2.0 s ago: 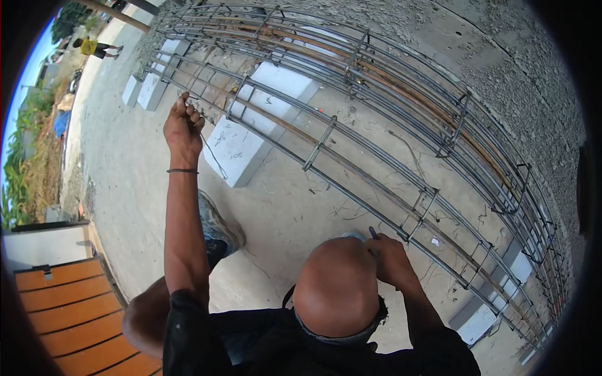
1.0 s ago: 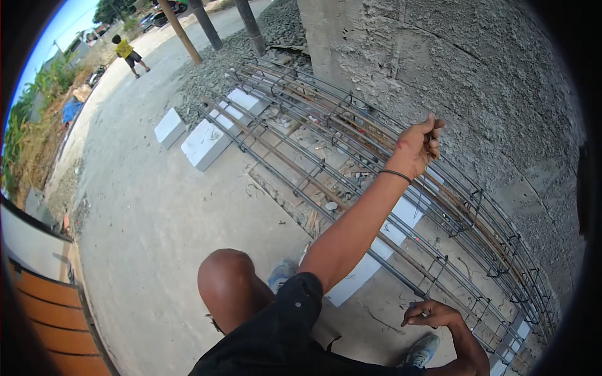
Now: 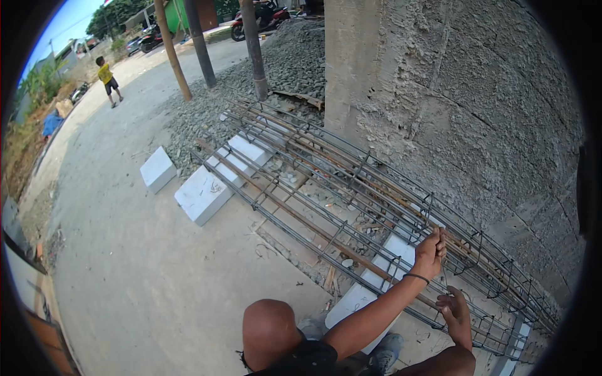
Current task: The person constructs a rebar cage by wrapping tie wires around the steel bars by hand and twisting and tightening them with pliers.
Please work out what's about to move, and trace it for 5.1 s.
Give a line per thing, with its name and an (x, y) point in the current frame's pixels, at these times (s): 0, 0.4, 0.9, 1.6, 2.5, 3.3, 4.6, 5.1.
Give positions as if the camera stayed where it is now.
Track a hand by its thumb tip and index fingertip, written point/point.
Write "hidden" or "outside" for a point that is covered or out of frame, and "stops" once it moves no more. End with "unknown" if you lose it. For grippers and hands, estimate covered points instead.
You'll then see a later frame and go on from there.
thin tie wire: (444, 273) (448, 274) (447, 292) (418, 302) (382, 323) (370, 294) (368, 292) (374, 294)
left hand: (435, 227)/(443, 228) (427, 248)/(431, 249) (423, 286)/(423, 287) (390, 257)/(384, 254) (374, 294)/(363, 288) (365, 283)/(364, 282) (372, 288)/(373, 291) (373, 289)/(366, 298)
right hand: (444, 307)/(450, 289) (475, 276)/(470, 271) (477, 286)/(469, 287) (423, 307)/(421, 304) (387, 332)/(387, 328) (375, 301)/(373, 297) (361, 288)/(361, 285) (379, 292)/(369, 302)

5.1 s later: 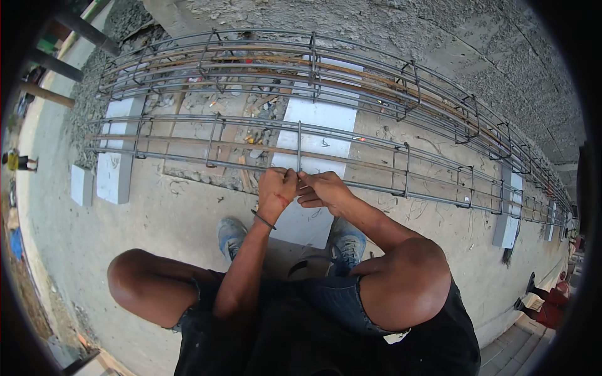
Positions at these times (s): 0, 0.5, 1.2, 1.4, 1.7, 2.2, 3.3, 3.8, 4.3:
steel pliers with yellow bands: (372, 255) (372, 255) (372, 255) (372, 255) (372, 255) (372, 255) (431, 245) (296, 186) (307, 191)
thin tie wire: (298, 176) (292, 176) (326, 180) (321, 184) (325, 190) (305, 182) (291, 176) (310, 199) (312, 200)
left hand: (293, 172)/(292, 184) (285, 173)/(285, 188) (335, 185)/(333, 196) (334, 190)/(332, 203) (311, 203)/(318, 205) (311, 175)/(311, 186) (298, 175)/(299, 186) (307, 215)/(318, 227) (329, 233)/(336, 235)
right hand: (301, 173)/(299, 187) (302, 177)/(299, 181) (322, 171)/(337, 186) (313, 174)/(316, 191) (319, 192)/(330, 194) (358, 216)/(358, 226) (398, 257)/(405, 245) (310, 260)/(314, 239) (404, 279)/(345, 244)

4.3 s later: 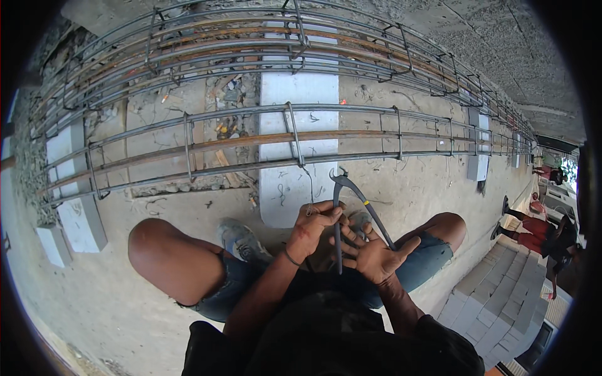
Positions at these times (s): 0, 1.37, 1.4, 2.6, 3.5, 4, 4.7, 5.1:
steel pliers with yellow bands: (350, 202) (327, 189) (327, 189) (338, 190) (337, 191) (337, 184) (346, 178) (338, 194)
thin tie wire: (309, 179) (304, 170) (305, 170) (300, 164) stops
left hand: (340, 210)/(346, 209) (321, 185)/(319, 177) (321, 184)/(320, 178) (339, 161)/(342, 171) (340, 165)/(342, 178) (336, 161)/(342, 172) (338, 151)/(347, 163) (337, 166)/(341, 178)
right hand: (422, 239)/(363, 221) (357, 221)/(339, 207) (356, 222)/(339, 208) (351, 222)/(356, 226) (353, 218)/(350, 226) (355, 233)/(376, 206) (384, 192)/(388, 184) (344, 225)/(342, 240)

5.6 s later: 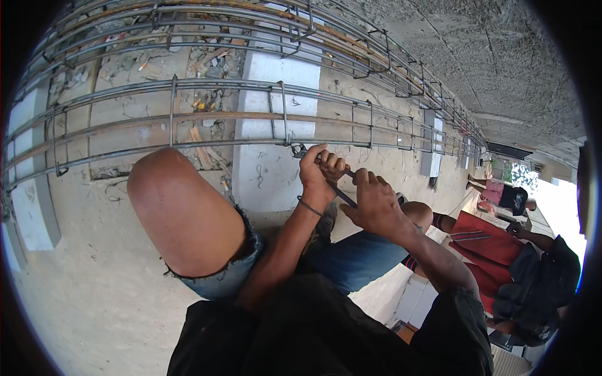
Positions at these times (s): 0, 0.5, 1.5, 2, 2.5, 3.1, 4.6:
steel pliers with yellow bands: (325, 170) (326, 157) (296, 188) stops
thin tie wire: hidden hidden hidden (305, 144) (308, 148) (338, 151) (390, 127)
left hand: (319, 142)/(321, 156) (311, 140)/(323, 136) (284, 171)/(274, 160) (305, 161)/(304, 155) (311, 166)/(311, 159) (335, 150)/(335, 153) (383, 120)/(390, 125)
right hand: (355, 198)/(361, 184) (367, 179)/(354, 158) (319, 143)/(319, 140) (309, 132)/(303, 129) (302, 129)/(303, 130) (345, 162)/(346, 155) (396, 134)/(390, 135)

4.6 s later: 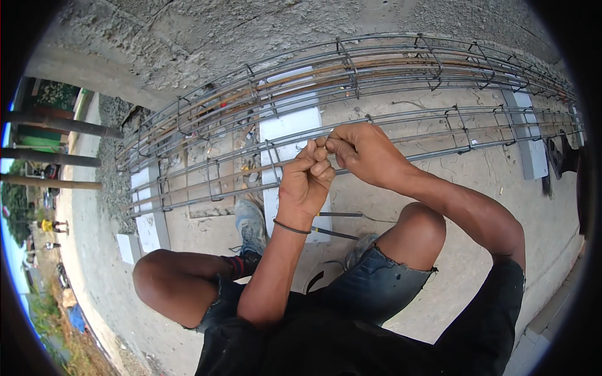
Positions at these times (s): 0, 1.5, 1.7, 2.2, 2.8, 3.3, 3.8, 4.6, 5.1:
thin tie wire: (322, 143) (286, 148) (286, 147) (283, 143) (283, 139) (286, 143) (283, 146) (275, 147) (282, 146)
left hand: (306, 141)/(319, 140) (278, 150)/(281, 147) (284, 144)/(284, 143) (280, 147)/(281, 142) (289, 146)/(288, 143) (284, 142)/(287, 140) (285, 157)/(283, 146) (268, 153)/(272, 147) (284, 140)/(281, 143)
right hand: (333, 146)/(335, 150) (291, 147)/(293, 149) (290, 141)/(292, 145) (287, 133)/(284, 135) (273, 134)/(282, 126) (288, 139)/(292, 139) (291, 139)/(291, 144) (290, 148)/(290, 140) (325, 210)/(323, 197)

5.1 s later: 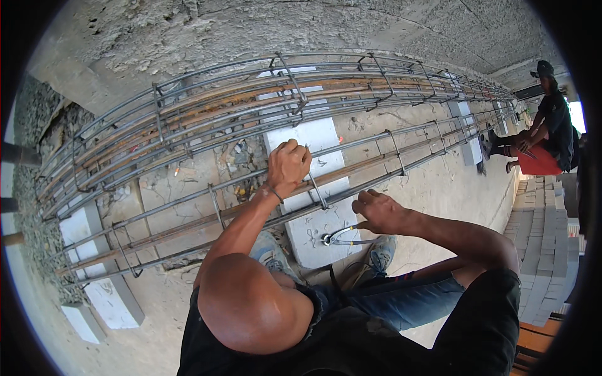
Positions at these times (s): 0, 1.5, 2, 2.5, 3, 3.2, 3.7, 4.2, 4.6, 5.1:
steel pliers with yellow bands: (346, 237) (338, 136) (333, 138) (331, 137) (332, 132) (332, 131) (332, 131) (318, 123) (325, 101) (317, 118)
left hand: (309, 150)/(303, 155) (299, 155)/(302, 148) (302, 155)/(303, 142) (297, 156)/(307, 141) (302, 156)/(310, 138) (303, 157)/(308, 139) (304, 157)/(302, 135) (347, 123)/(340, 125) (330, 103)/(326, 113) (324, 130)/(317, 110)
right hand: (363, 221)/(358, 209) (378, 127)/(357, 119) (377, 124)/(351, 120) (369, 122)/(354, 118) (361, 116)/(346, 106) (358, 113)/(348, 105) (358, 114)/(356, 108) (335, 107)/(333, 101) (309, 91)/(340, 72) (315, 65)/(301, 81)

